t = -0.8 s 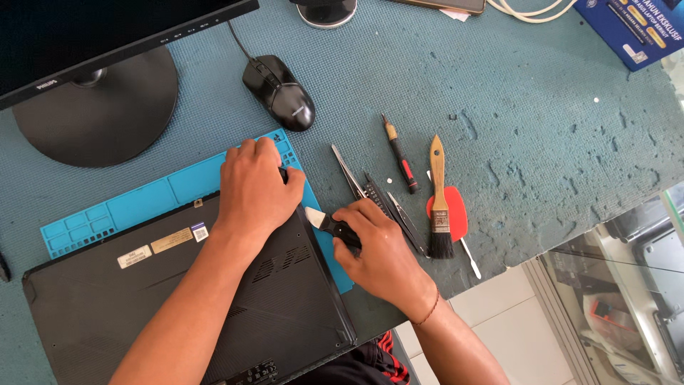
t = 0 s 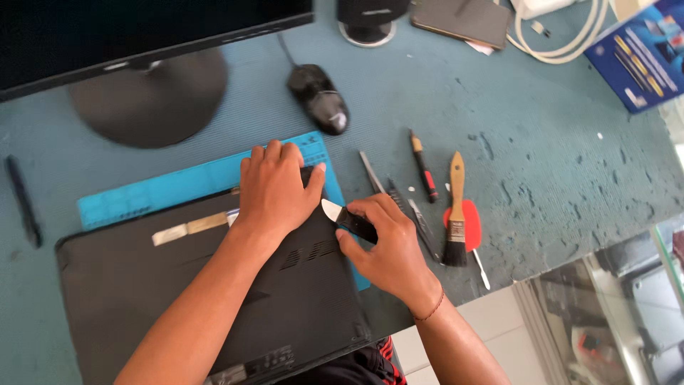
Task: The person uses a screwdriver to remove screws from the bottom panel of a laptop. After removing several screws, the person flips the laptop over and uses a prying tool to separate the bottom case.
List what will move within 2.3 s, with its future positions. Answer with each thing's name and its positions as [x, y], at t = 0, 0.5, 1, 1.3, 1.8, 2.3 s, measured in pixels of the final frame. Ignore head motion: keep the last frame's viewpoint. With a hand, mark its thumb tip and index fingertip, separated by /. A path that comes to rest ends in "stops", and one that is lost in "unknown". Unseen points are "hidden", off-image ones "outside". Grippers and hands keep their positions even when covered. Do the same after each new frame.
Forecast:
black-handled prying tool: [348, 219] [319, 209] [336, 181] [315, 187] [300, 207] [300, 205]
black laptop: [212, 287] [255, 292] [222, 302] [206, 310] stops
left hand: [317, 175]/[296, 171] [184, 284]/[129, 253] [108, 367]/[72, 304] [99, 372]/[69, 308] [101, 378]/[75, 314] outside/[80, 320]
right hand: [343, 231]/[348, 209] [306, 223]/[317, 199] [303, 197]/[339, 163] [293, 202]/[310, 168] [288, 208]/[292, 189] [290, 208]/[292, 188]

